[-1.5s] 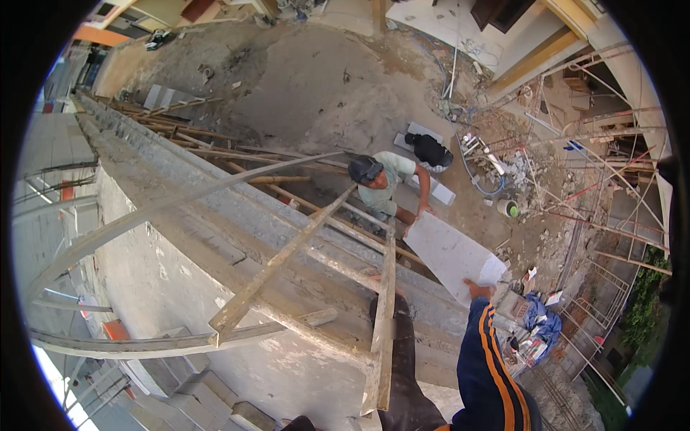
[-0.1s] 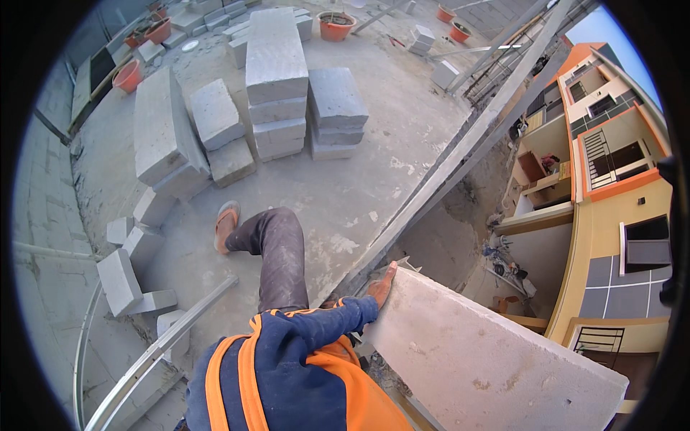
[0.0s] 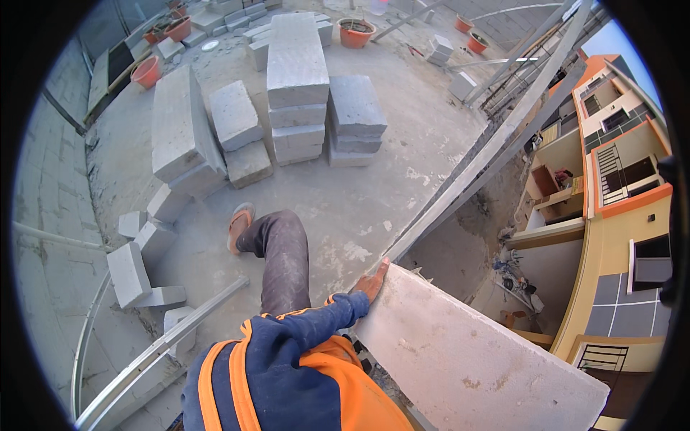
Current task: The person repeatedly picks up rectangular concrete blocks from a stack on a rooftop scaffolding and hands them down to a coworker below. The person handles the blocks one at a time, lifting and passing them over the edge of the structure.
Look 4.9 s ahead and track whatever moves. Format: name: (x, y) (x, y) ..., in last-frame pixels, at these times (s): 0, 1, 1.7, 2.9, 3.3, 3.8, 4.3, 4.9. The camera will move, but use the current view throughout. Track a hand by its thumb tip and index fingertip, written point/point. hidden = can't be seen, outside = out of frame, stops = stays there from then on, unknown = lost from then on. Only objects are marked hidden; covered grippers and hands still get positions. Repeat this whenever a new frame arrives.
long pitted concrete block: (474, 350) (255, 171) (233, 123) (225, 107) stops
left hand: (383, 263)/(374, 278) (253, 110)/(238, 112) (243, 195)/(245, 169) (272, 230)/(273, 223) (321, 286)/(323, 274) (343, 287)/(345, 275) (352, 292)/(356, 280) (322, 273)/(323, 264)
right hand: outside/(572, 430) (277, 255)/(284, 253) (225, 166)/(228, 174) (384, 325)/(389, 331) (345, 340)/(345, 342) (351, 357)/(343, 361) (374, 365)/(363, 367) (387, 391)/(373, 391)

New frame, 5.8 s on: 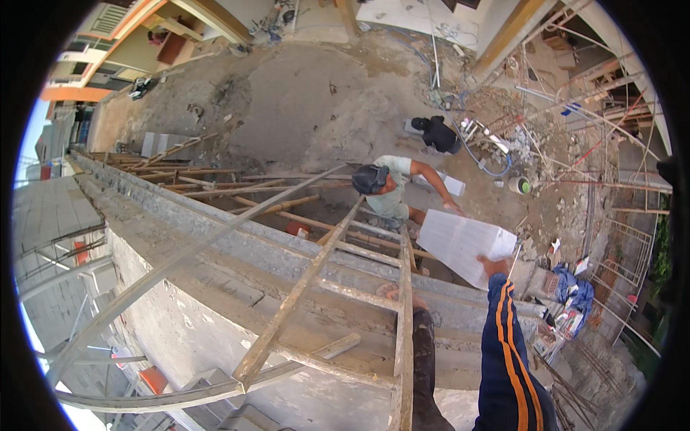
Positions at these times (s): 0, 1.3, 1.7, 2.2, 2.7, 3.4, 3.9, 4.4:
long grey concrete block: (466, 247) hidden outside outside outside outside stops
left hand: outside outside/(280, 409) outside outside outside outside outside outside

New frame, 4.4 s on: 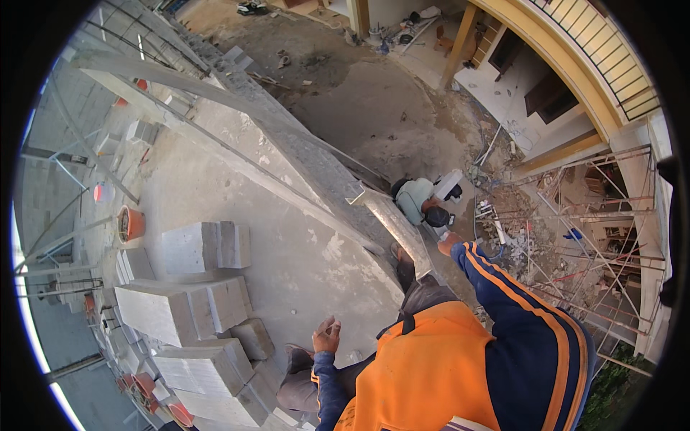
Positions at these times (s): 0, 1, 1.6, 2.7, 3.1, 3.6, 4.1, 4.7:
long grey concrete block: (447, 184) (447, 184) (447, 184) (471, 224) (481, 206) (538, 179) (371, 235) (250, 356)
left hand: (339, 323)/(332, 317) (302, 331)/(298, 328) (282, 330)/(280, 326) (263, 328)/(259, 330) (323, 297)/(318, 297) (389, 223)/(412, 222) (297, 307)/(325, 305) (198, 375)/(206, 386)
right hand: (440, 242)/(445, 235) (451, 238)/(453, 237) (513, 241)/(514, 260) (467, 236)/(477, 237) (488, 227)/(502, 186) unknown

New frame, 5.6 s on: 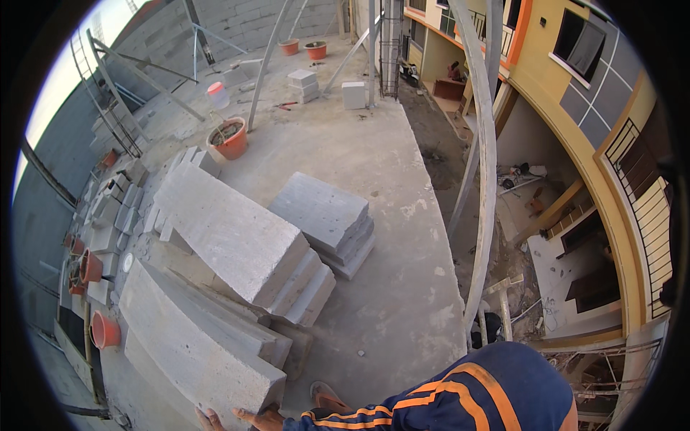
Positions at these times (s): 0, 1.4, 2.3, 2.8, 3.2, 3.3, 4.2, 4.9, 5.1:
long grey concrete block: (194, 350) (174, 324) stops
long grey concrete block: hidden (549, 326) (549, 326) (549, 326) (549, 326) (549, 326) (519, 372) (620, 313) (659, 301)
left hand: (207, 407)/(197, 403) (387, 357)/(360, 349) (447, 363)/(433, 353) (465, 357)/(451, 346) (445, 363)/(431, 352) (436, 363)/(421, 353) (382, 372)/(384, 363) (509, 340)/(506, 346) (525, 318)/(526, 327)
right hand: (232, 411)/(242, 409) (523, 318)/(522, 324) (532, 360)/(529, 370) (524, 366)/(522, 374) (547, 356)/(538, 366) (550, 355)/(540, 367) (509, 386)/(512, 388) (627, 336)/(639, 293) unknown

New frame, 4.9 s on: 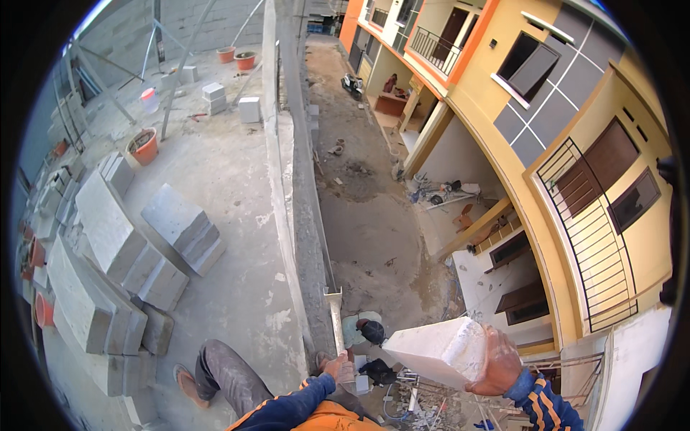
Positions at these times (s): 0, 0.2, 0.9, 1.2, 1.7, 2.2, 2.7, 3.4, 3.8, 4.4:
long grey concrete block: (437, 350) (450, 363) (285, 338) (214, 347) (177, 287) (113, 248) (98, 214) stops
left hand: (343, 352)/(348, 358) (358, 332)/(372, 343) (186, 346)/(207, 359) (123, 330)/(131, 353) (114, 219)/(105, 233) (104, 299)/(108, 297) (98, 324)/(104, 317) (124, 318)/(136, 313) (180, 327)/(183, 326) (215, 361)/(213, 359)
right hand: (468, 381)/(488, 328) (523, 411)/(567, 301) (436, 328)/(444, 290) (345, 326)/(348, 318) (273, 343)/(274, 339) (140, 303)/(157, 284) (103, 239)/(124, 248) (148, 291)/(171, 289) (312, 327)/(327, 323) (357, 392)/(360, 401)

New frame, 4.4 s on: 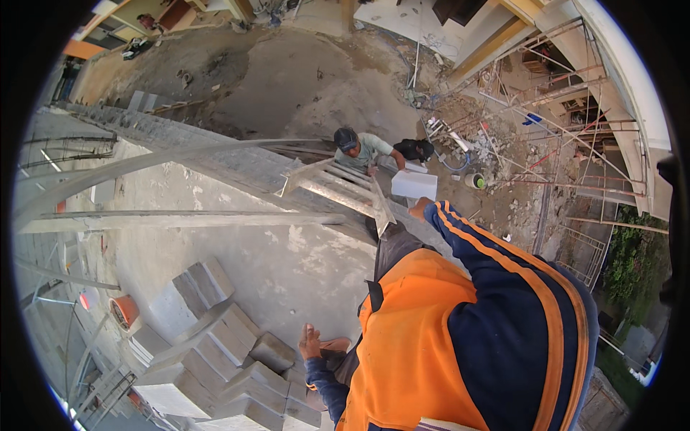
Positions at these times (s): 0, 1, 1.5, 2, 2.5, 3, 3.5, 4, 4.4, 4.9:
short concrete block: (414, 185) (406, 183) (409, 181) (431, 151) (327, 201) (292, 335) (332, 387) (354, 371) (357, 361) (350, 375)
left hand: (308, 327)/(307, 323) (278, 359)/(281, 359) (294, 341)/(294, 342) (337, 305)/(331, 306) (320, 257)/(334, 236) (317, 361)/(314, 338) (346, 402)/(347, 390) (378, 375)/(378, 369) (387, 360)/(388, 355) (370, 366)/(389, 368)
right hand: (408, 212)/(419, 215) (418, 189)/(426, 202) (412, 189)/(425, 191) (447, 159)/(449, 136) (380, 188)/(305, 166) (258, 330)/(255, 312) (303, 374)/(312, 360) (334, 366)/(331, 350) (345, 362)/(334, 346) (342, 365)/(328, 358)

